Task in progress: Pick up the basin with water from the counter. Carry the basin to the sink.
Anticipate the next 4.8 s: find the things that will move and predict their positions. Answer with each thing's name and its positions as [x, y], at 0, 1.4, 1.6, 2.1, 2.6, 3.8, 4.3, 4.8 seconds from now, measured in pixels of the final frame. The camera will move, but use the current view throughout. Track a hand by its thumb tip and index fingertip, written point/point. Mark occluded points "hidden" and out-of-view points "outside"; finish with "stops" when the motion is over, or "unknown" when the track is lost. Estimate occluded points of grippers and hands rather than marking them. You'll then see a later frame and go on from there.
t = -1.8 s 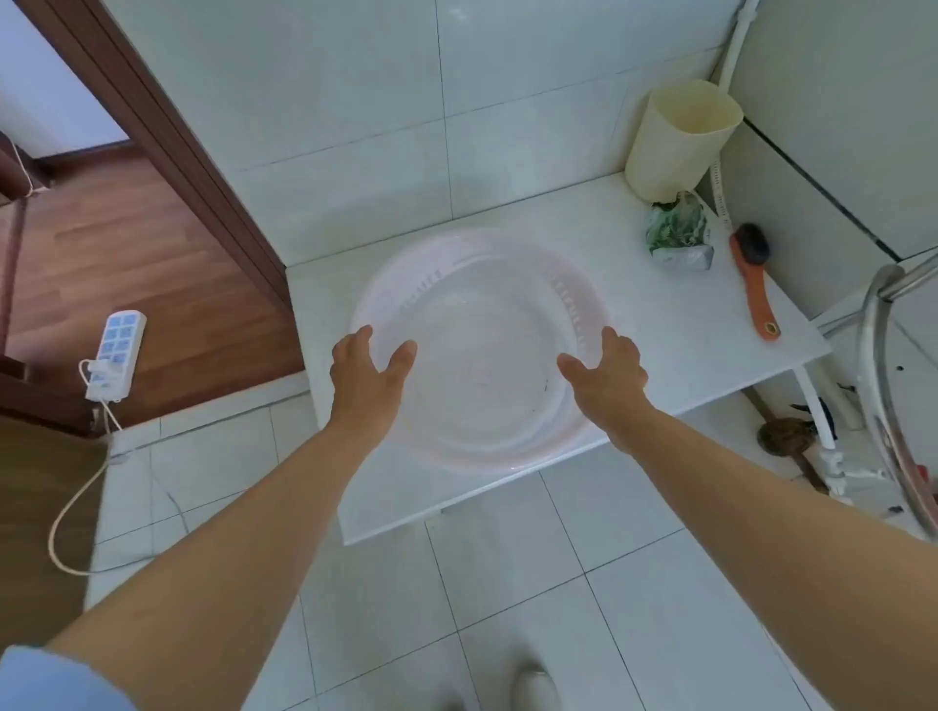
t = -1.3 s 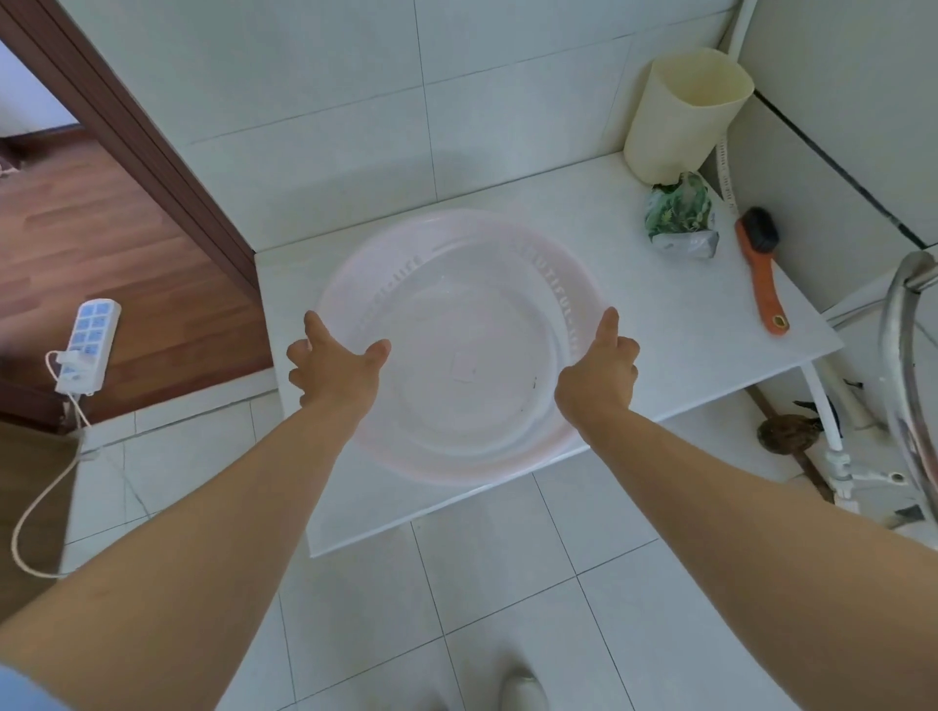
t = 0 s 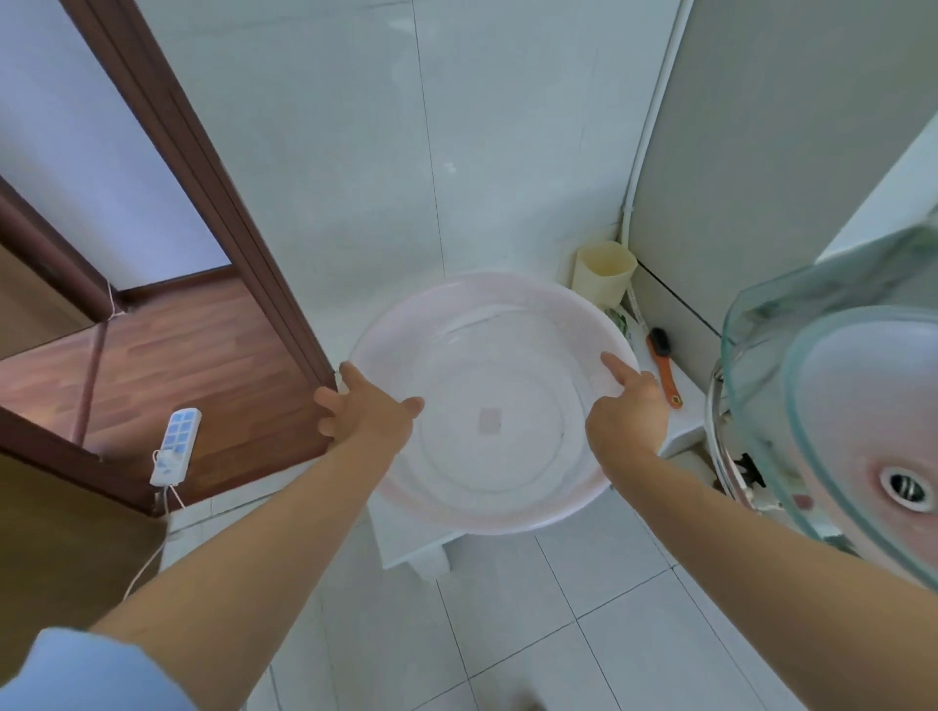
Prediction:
translucent pink plastic basin: [491, 403] outside hidden hidden hidden outside outside outside
left hand: [417, 398]/[345, 365] outside unknown

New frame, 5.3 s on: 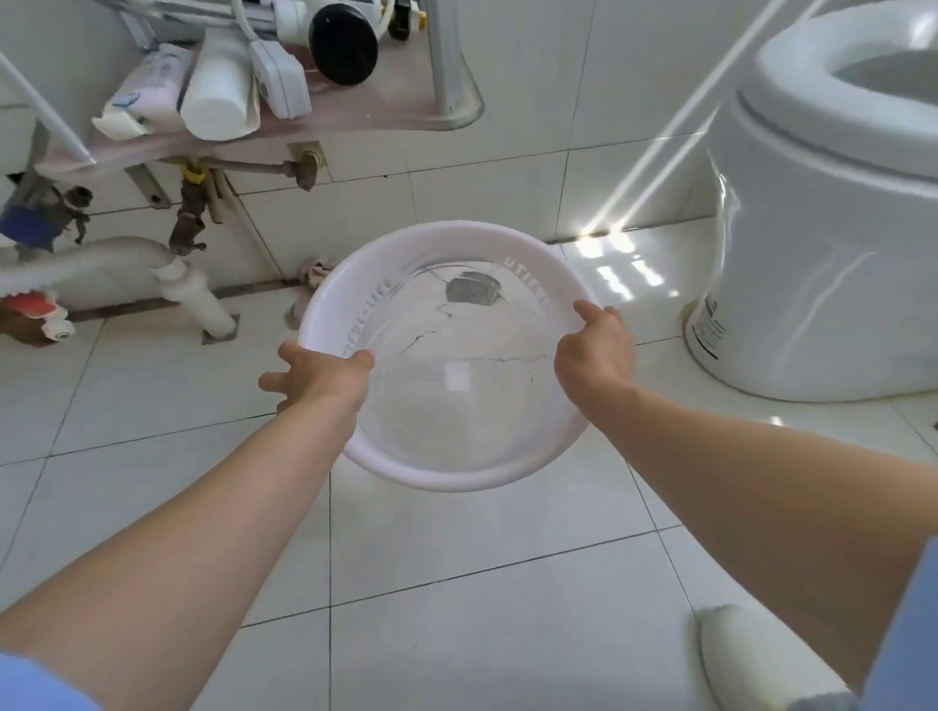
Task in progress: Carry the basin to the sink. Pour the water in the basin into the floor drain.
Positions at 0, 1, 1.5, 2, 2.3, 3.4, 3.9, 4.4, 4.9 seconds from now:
translucent pink plastic basin: [453, 358] [472, 384] [478, 369] [469, 373] [475, 374] [460, 345] [459, 343] [469, 333] [475, 324]
left hand: [365, 354]/[299, 352] [388, 377]/[353, 365] [451, 381]/[442, 392] [476, 427]/[458, 426] [473, 418]/[452, 416] [431, 316]/[419, 327] [433, 307]/[424, 311] [444, 294]/[434, 300] [454, 286]/[446, 287]
right hand: [591, 348]/[580, 301] [562, 358]/[554, 358] unknown

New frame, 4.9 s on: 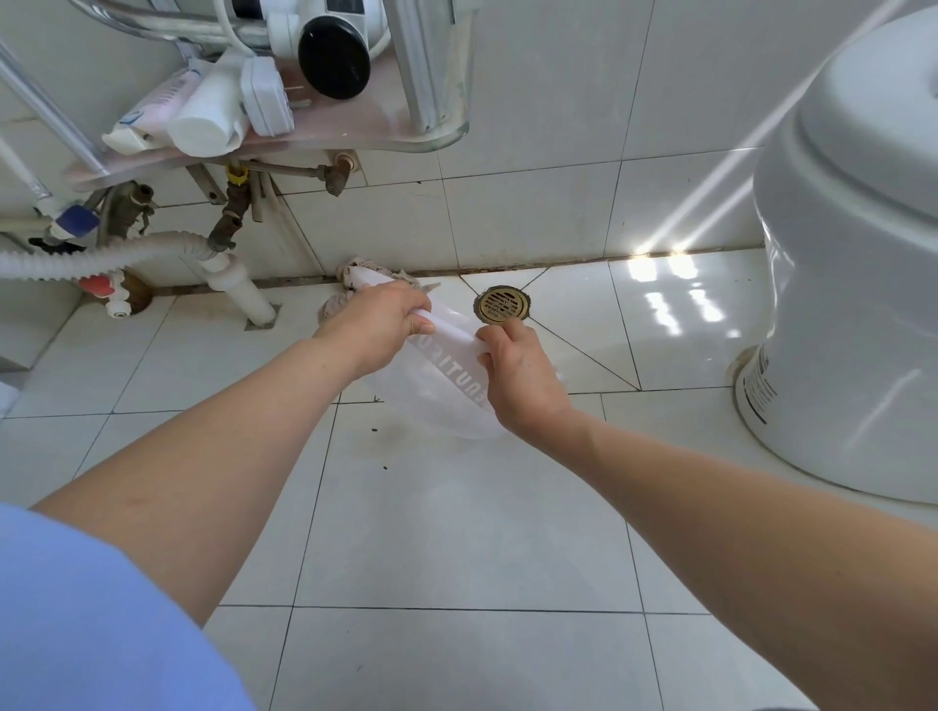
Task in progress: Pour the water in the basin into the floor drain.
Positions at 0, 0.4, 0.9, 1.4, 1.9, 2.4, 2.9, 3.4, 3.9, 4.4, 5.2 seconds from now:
translucent pink plastic basin: [448, 358] [451, 356] [453, 350] [455, 350] [455, 342] [457, 334] [456, 333] [450, 331] [445, 320] [436, 324] [449, 331]
left hand: [428, 315]/[425, 314] [439, 304]/[436, 304] [447, 300]/[446, 299] [452, 293]/[450, 296] [465, 298]/[464, 295] [479, 295]/[482, 292] [473, 304]/[484, 296] [464, 294]/[481, 293] [473, 283]/[508, 265] [474, 288]/[511, 278] [494, 306]/[522, 307]
right hand: [494, 359]/[483, 337] [503, 355]/[492, 331] [509, 348]/[498, 326] [515, 346]/[504, 324] [514, 354]/[506, 340] [529, 362]/[517, 348] [531, 368]/[508, 345] [530, 371]/[509, 358] [520, 359]/[505, 349] [510, 360]/[497, 353] [509, 382]/[505, 375]

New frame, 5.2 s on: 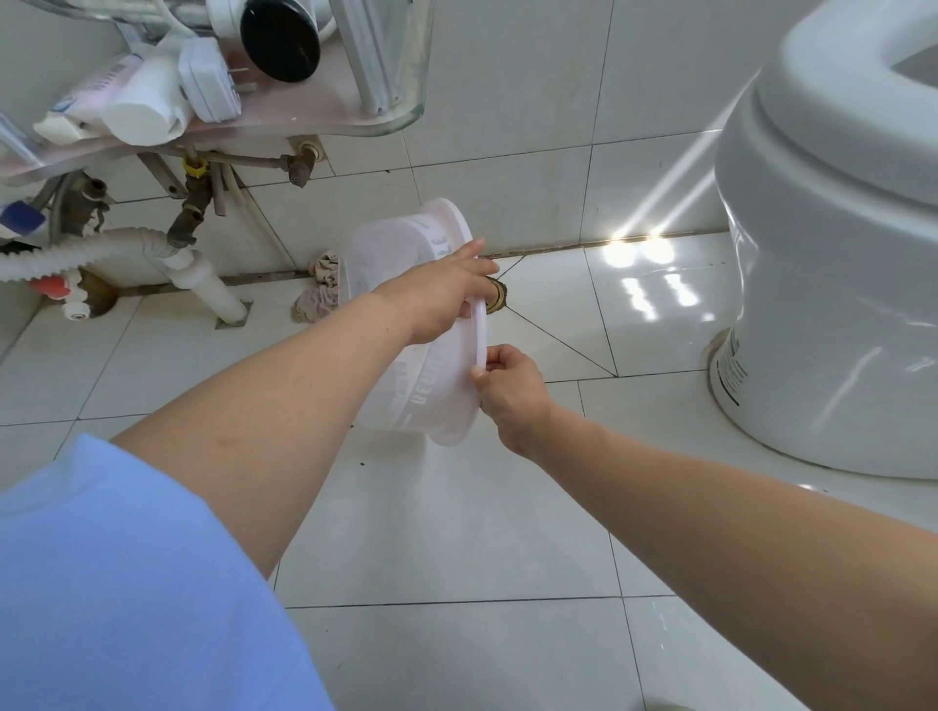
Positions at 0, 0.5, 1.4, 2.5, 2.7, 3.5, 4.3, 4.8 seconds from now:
translucent pink plastic basin: [415, 323] [412, 327] [409, 330] [406, 330] [406, 330] [369, 364] [369, 450] [369, 463]
left hand: [460, 295]/[490, 295] [460, 302]/[485, 306] [459, 304]/[486, 308] [456, 305]/[485, 306] [454, 305]/[485, 307] [414, 327]/[414, 308] [398, 441]/[368, 427] [392, 468]/[381, 453]
right hand: [479, 372]/[473, 365] [466, 381]/[463, 375] [466, 383]/[463, 378] [466, 382]/[461, 376] [466, 382]/[462, 377] [475, 365]/[453, 365] [429, 409]/[444, 434] [481, 412]/[463, 410]

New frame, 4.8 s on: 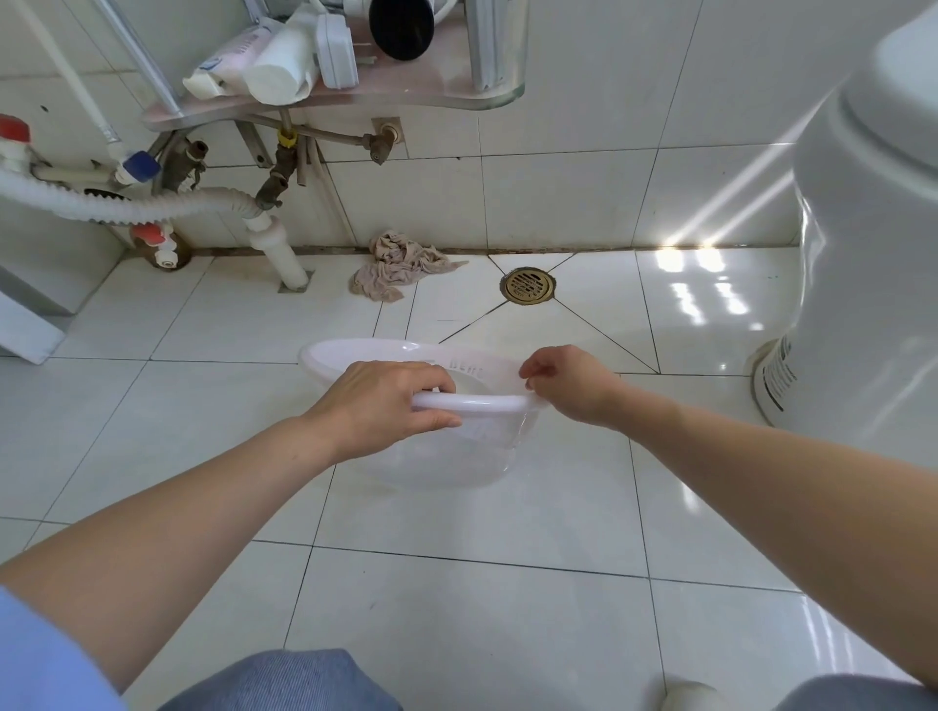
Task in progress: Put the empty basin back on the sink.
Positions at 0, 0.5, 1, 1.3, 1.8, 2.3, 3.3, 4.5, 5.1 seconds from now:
translucent pink plastic basin: [432, 410] [461, 413] [461, 443] [463, 450] [470, 457] [470, 457] [468, 467] [410, 408] [57, 280]
left hand: [461, 409]/[450, 397] [451, 476]/[438, 464] [424, 558]/[424, 537] [414, 560]/[426, 547] [397, 505]/[397, 439] [366, 492]/[376, 422] [346, 474]/[336, 424] [255, 442]/[249, 404] outside
right hand: [539, 377]/[520, 375] [509, 426]/[507, 404] [537, 481]/[526, 455] [537, 485]/[529, 464] [570, 469]/[559, 414] [580, 450]/[577, 385] [591, 447]/[580, 383] [549, 368]/[531, 307] [462, 127]/[423, 23]

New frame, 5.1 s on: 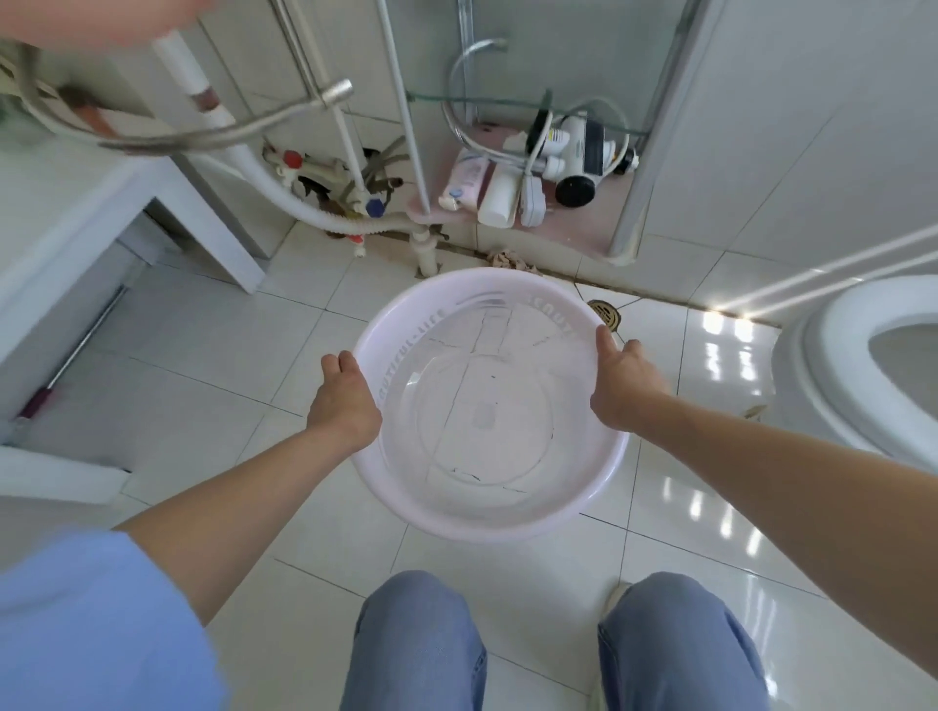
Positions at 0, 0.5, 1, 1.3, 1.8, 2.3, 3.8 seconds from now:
translucent pink plastic basin: [490, 405] [394, 317] hidden hidden outside outside outside
left hand: [352, 410]/[353, 376] [121, 339]/[97, 262] unknown
right hand: [610, 389]/[604, 328] [645, 256]/[629, 149] unknown

